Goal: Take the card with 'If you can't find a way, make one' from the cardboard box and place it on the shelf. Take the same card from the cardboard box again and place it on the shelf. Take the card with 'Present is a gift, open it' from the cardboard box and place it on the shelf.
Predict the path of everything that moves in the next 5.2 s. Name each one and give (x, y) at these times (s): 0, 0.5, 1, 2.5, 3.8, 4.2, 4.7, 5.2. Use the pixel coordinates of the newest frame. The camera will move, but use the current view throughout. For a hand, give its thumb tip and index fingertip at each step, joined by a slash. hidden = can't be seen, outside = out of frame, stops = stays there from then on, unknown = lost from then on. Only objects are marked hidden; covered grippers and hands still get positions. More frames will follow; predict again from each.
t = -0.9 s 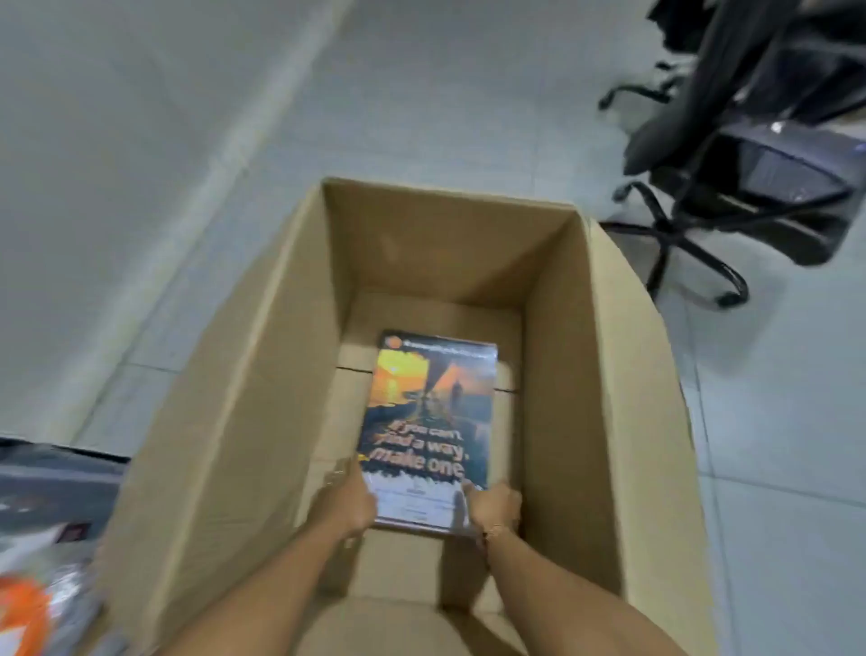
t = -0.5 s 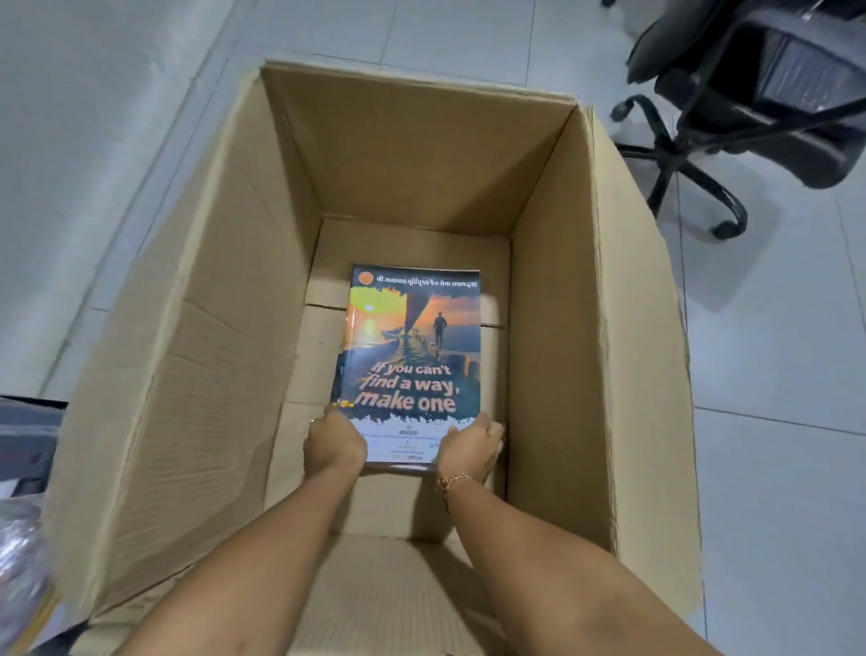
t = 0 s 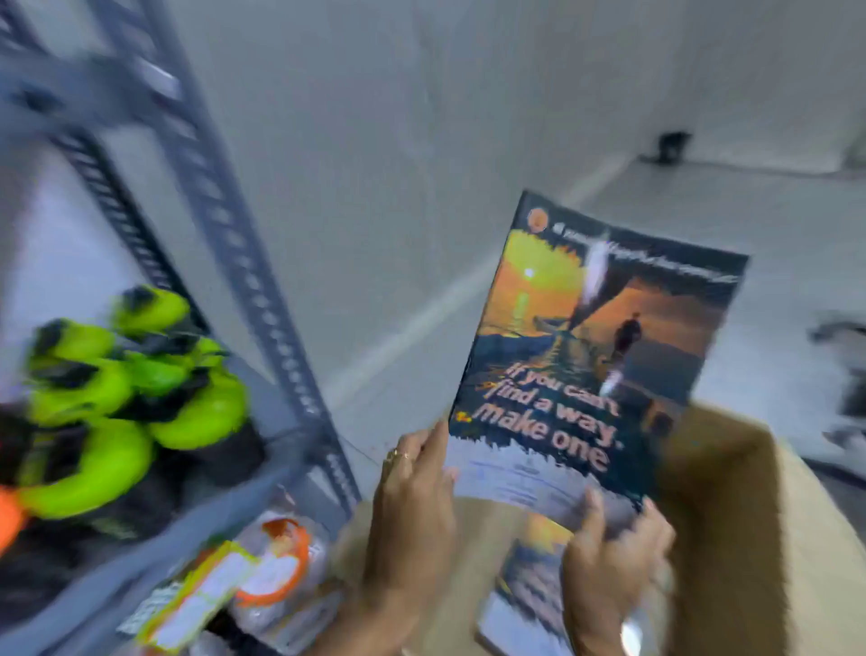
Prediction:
"If you can't find a way, make one" card: (585, 363) hidden outside hidden hidden hidden hidden hidden
"If you can't find a way, make one" card: (539, 595) hidden hidden (480, 258) hidden hidden hidden outside
"Present is a gift, open it" card: hidden hidden hidden (579, 590) (579, 590) (576, 589) (577, 565) (352, 82)
right hand: (575, 473)/(614, 473) outside (111, 139)/(114, 96) (507, 434)/(569, 422) (521, 490)/(510, 478) outside outside (428, 326)/(487, 301)

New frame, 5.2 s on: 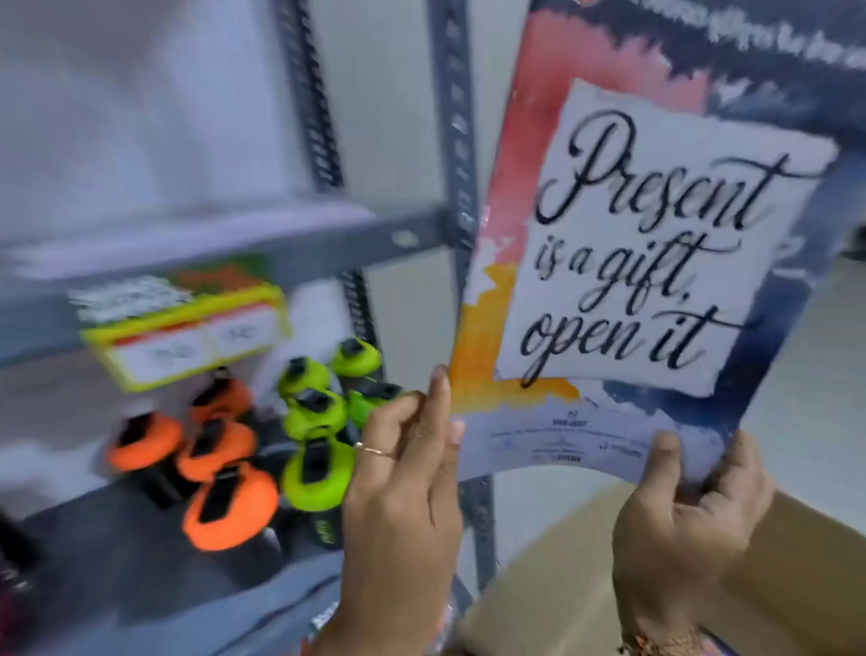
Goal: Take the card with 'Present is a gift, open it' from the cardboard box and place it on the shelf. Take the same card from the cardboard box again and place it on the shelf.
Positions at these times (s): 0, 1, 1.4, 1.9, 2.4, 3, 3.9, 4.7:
"Present is a gift, open it" card: (643, 243) (264, 242) hidden hidden hidden hidden hidden hidden
"Present is a gift, open it" card: hidden (709, 632) outside outside (753, 516) outside (101, 131) (110, 142)
left hand: (440, 416)/(415, 368) (477, 376)/(496, 350) outside outside (594, 536)/(613, 490) (22, 163)/(38, 188) (124, 223)/(112, 205) (123, 238)/(95, 209)
right hand: (648, 422)/(701, 406) (583, 420)/(595, 395) outside outside (777, 634)/outside (333, 93)/(339, 67) (306, 196)/(312, 185) (325, 202)/(338, 181)

